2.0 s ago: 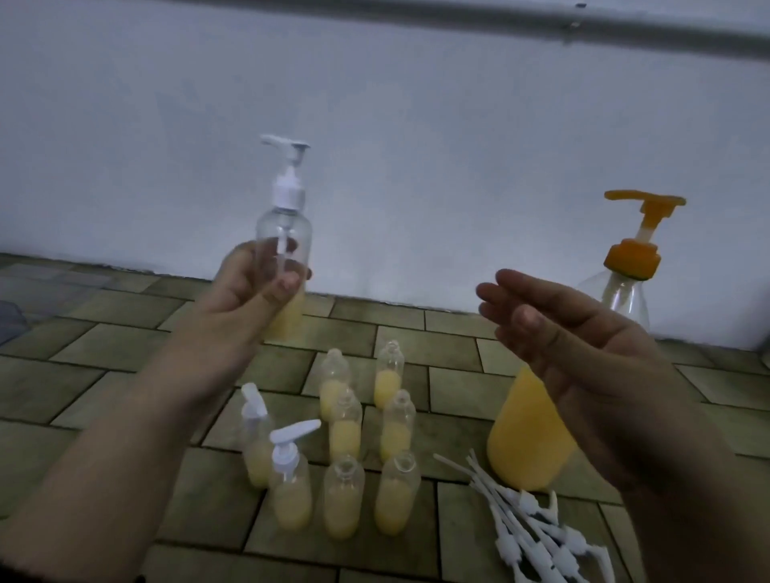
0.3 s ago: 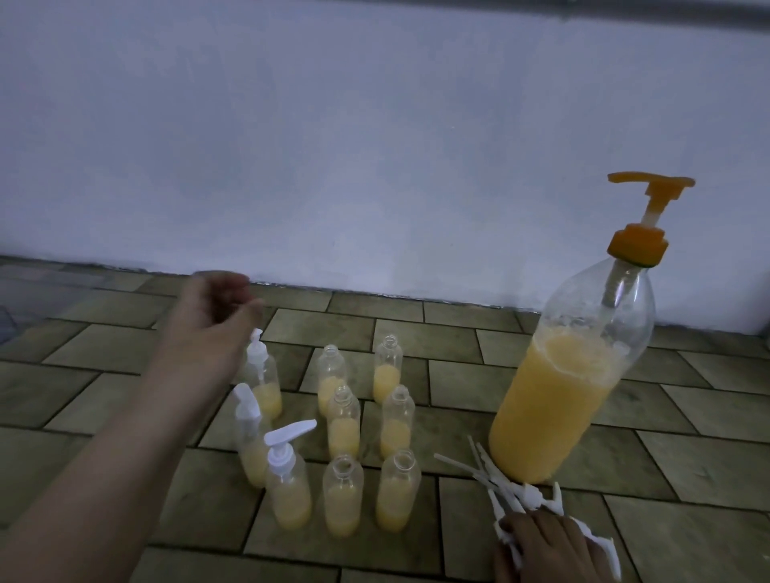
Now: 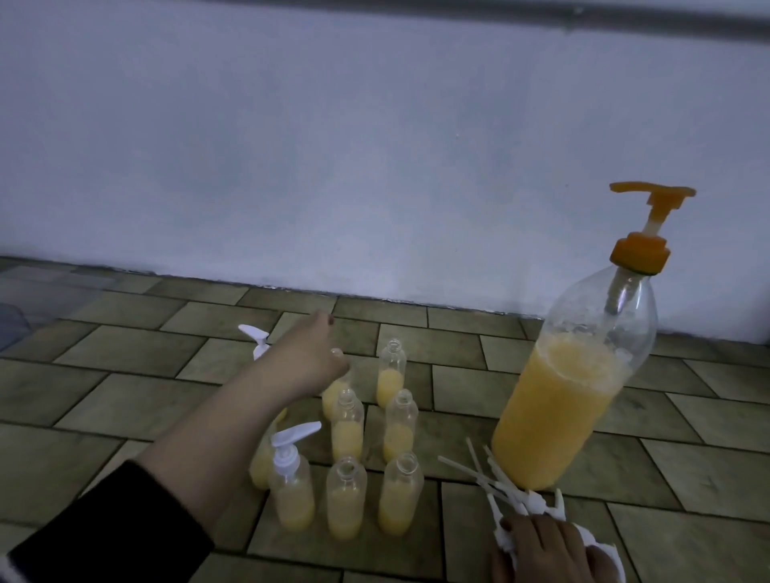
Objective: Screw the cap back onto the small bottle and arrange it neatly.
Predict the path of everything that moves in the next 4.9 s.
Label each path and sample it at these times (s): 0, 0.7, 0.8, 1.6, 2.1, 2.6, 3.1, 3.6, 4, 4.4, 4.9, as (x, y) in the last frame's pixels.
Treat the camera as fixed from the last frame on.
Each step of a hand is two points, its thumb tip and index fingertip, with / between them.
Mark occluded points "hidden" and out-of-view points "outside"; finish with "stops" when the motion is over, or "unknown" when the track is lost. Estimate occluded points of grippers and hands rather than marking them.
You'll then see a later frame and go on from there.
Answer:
small clear bottle of yellow liquid: (336, 389) (337, 390) (338, 382) (337, 316) (349, 324) (394, 363) (401, 356) (407, 360) (400, 367) (388, 354) (365, 308)
white pump cap with tube: hidden (536, 513) (540, 496) (570, 248) (511, 234) (422, 275) (425, 269) (425, 268) (421, 281) (412, 272) (382, 244)
left hand: (347, 355)/(332, 322) (346, 385)/(339, 364) (348, 376)/(341, 357) (358, 310)/(348, 269) (390, 331)/(384, 274) (415, 333)/(425, 305) (427, 320)/(437, 298) (424, 326)/(435, 300) (421, 335)/(437, 315) (406, 318)/(417, 299) (388, 279)/(372, 243)

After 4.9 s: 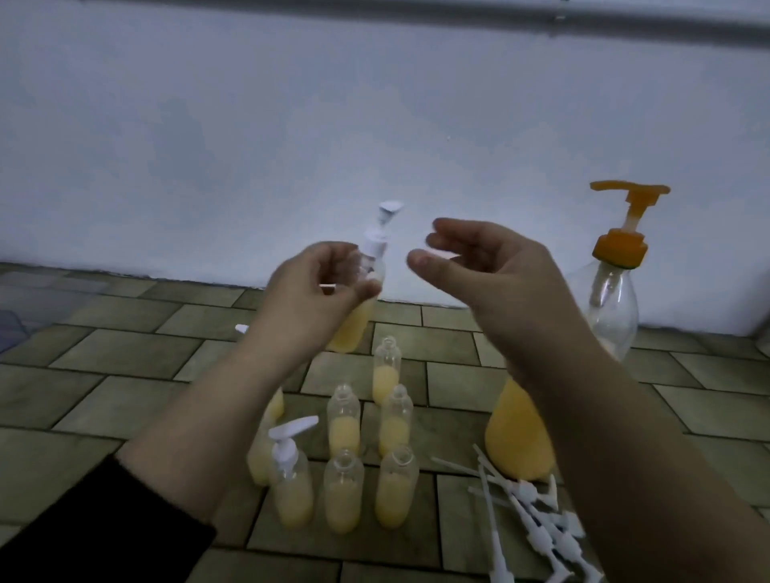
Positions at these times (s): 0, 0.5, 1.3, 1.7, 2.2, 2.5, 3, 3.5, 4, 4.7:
small clear bottle of yellow liquid: (359, 303) (334, 365) (329, 390) (320, 402) (320, 402) (320, 402) (320, 402) (320, 402) hidden hidden
small clear bottle of yellow liquid: (344, 421) (344, 421) (344, 421) (346, 426) (342, 377) (333, 331) (345, 329) (344, 353) (362, 392) (362, 398)
white pump cap with tube: (374, 243) (341, 315) (324, 338) (315, 351) stops
white pump cap with tube: (500, 572) (500, 572) (514, 574) (507, 579) (521, 562) (540, 539) hidden (525, 229) (368, 295) (373, 298)
left hand: (381, 277)/(365, 242) (352, 347)/(340, 336) (348, 352)/(338, 310) (358, 437)/(354, 401) (351, 376)/(347, 353) (342, 319)/(332, 303) (370, 300)/(348, 267) (399, 350)/(361, 310) (332, 269)/(397, 330) (355, 292)/(400, 367)
right hand: (412, 252)/(431, 222) (533, 473)/(538, 456) (487, 540)/(467, 519) (483, 568)/(471, 553) unknown

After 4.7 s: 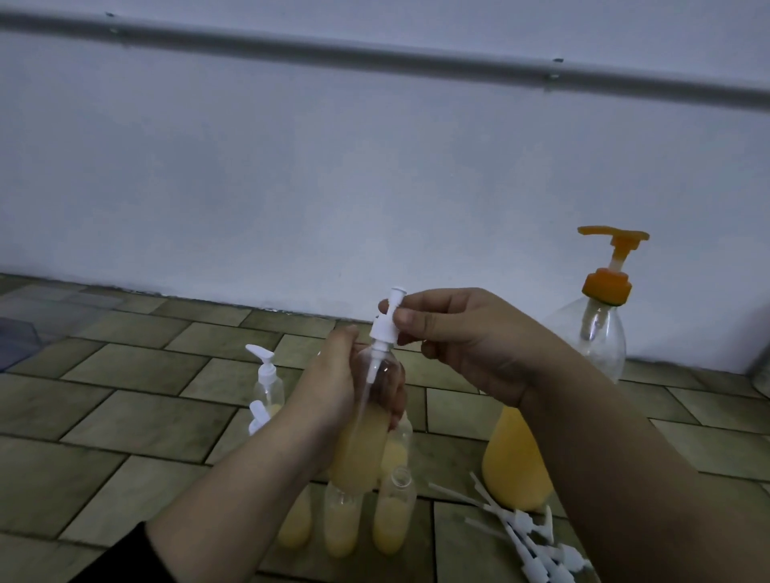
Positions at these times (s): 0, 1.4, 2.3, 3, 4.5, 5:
small clear bottle of yellow liquid: (366, 417) (379, 403) (384, 351) (328, 389) (321, 458) (321, 458)
white pump cap with tube: (385, 328) (390, 316) (403, 301) (342, 326) (319, 423) (319, 423)
left hand: (363, 319)/(402, 390) (399, 372)/(411, 375) (408, 344)/(395, 341) (363, 374)/(349, 353) (407, 374)/(393, 345) (393, 401)/(399, 382)
right hand: (391, 326)/(378, 324) (391, 322)/(393, 314) (398, 297)/(392, 281) (545, 442)/(550, 422) unknown

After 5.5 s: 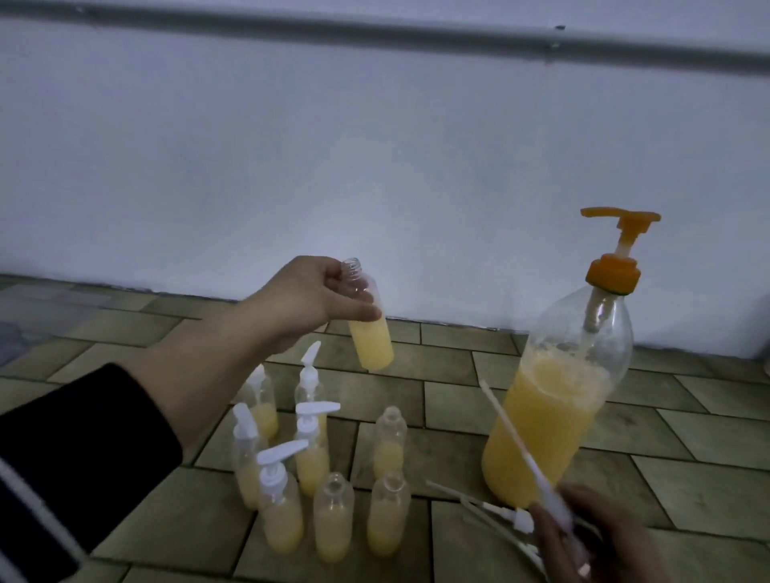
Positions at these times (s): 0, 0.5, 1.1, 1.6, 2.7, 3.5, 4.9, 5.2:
small clear bottle of yellow liquid: (366, 316) (361, 326) (382, 347) (393, 352) (382, 334) (373, 395) (372, 418) (372, 418)
small clear bottle of yellow liquid: (389, 442) (389, 442) (389, 442) (389, 442) (389, 442) (389, 442) (408, 390) (404, 367)
white pump cap with tube: (555, 505) (502, 238) (397, 282) (413, 286) (418, 282) (380, 354) hidden hidden
white pump cap with tube: hidden (555, 580) (555, 580) (555, 580) (555, 580) (555, 580) (594, 548) (589, 424)
left hand: (379, 317)/(372, 290) (394, 311)/(385, 279) (426, 327)/(410, 302) (439, 324)/(423, 297) (428, 323)/(423, 305) (394, 392)/(387, 363) (419, 391)/(425, 357) (414, 365)/(407, 326)
right hand: (511, 511)/(524, 494) (496, 250)/(485, 220) (372, 286)/(391, 270) (392, 290)/(410, 254) (410, 277)/(415, 273) (544, 537)/(551, 512) (578, 570)/(574, 528) (571, 435)/(592, 393)

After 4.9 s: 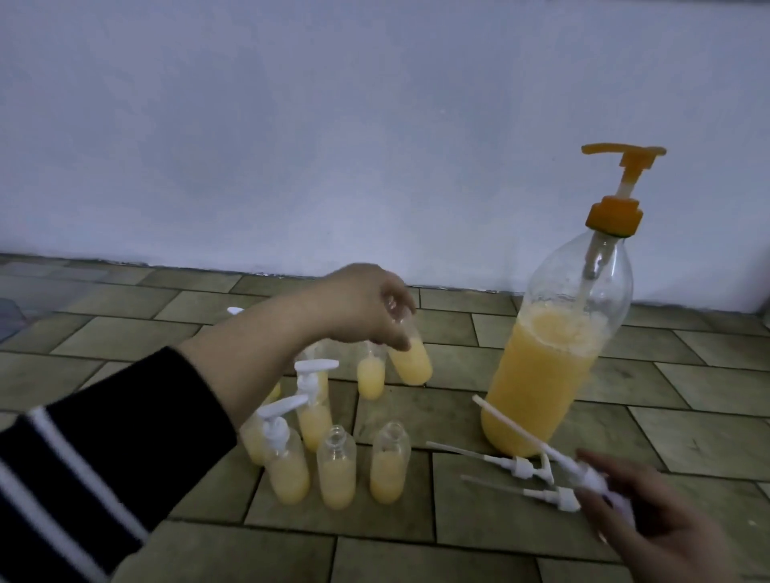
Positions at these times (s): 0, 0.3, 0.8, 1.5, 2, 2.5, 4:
small clear bottle of yellow liquid: (405, 343) (399, 316) (376, 320) (390, 339) (383, 339) (387, 335) (401, 386)
white pump cap with tube: (588, 480) (584, 340) (525, 245) (400, 258) (402, 257) (406, 257) (405, 352)
left hand: (416, 344)/(422, 312) (410, 314)/(402, 278) (413, 333)/(405, 262) (419, 324)/(420, 288) (415, 319)/(419, 281) (422, 309)/(424, 276) (416, 357)/(410, 350)
right hand: (573, 506)/(570, 467) (567, 370)/(589, 329) (530, 254)/(501, 226) (421, 269)/(412, 253) (407, 253)/(410, 228) (408, 259)/(409, 237) (538, 499)/(539, 488)

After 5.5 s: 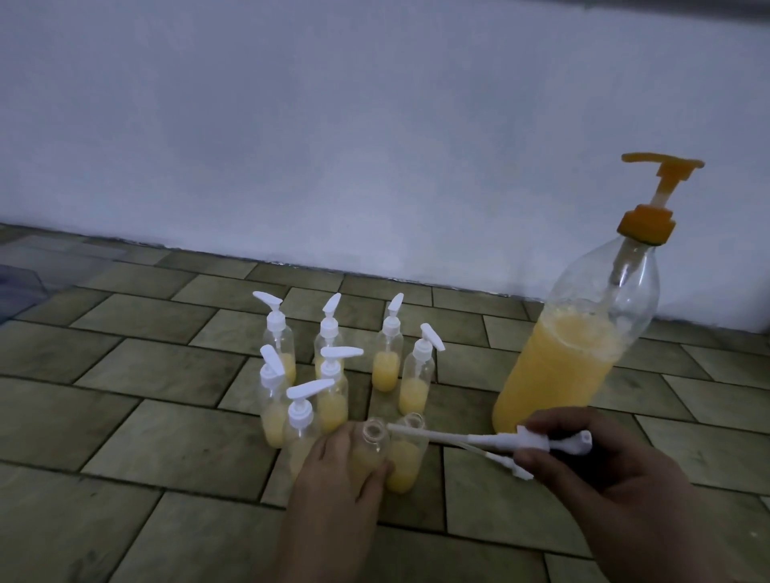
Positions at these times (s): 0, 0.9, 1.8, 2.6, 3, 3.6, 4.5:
small clear bottle of yellow liquid: (365, 463) (387, 387) (406, 394) (401, 328) (394, 318) (388, 384) (373, 433)
white pump cap with tube: (531, 441) (419, 322) (433, 295) (443, 276) (443, 251) (400, 329) (372, 401)
left hand: (386, 450)/(367, 404) (428, 384)/(423, 344) (427, 353)/(448, 353) (428, 310)/(426, 299) (432, 294)/(424, 261) (417, 363)/(398, 354) (402, 414)/(371, 343)
right hand: (500, 459)/(529, 434) (420, 326)/(420, 336) (443, 285)/(441, 282) (428, 251)/(430, 234) (428, 243)/(435, 221) (555, 405)/(551, 396) (527, 484)/(523, 470)

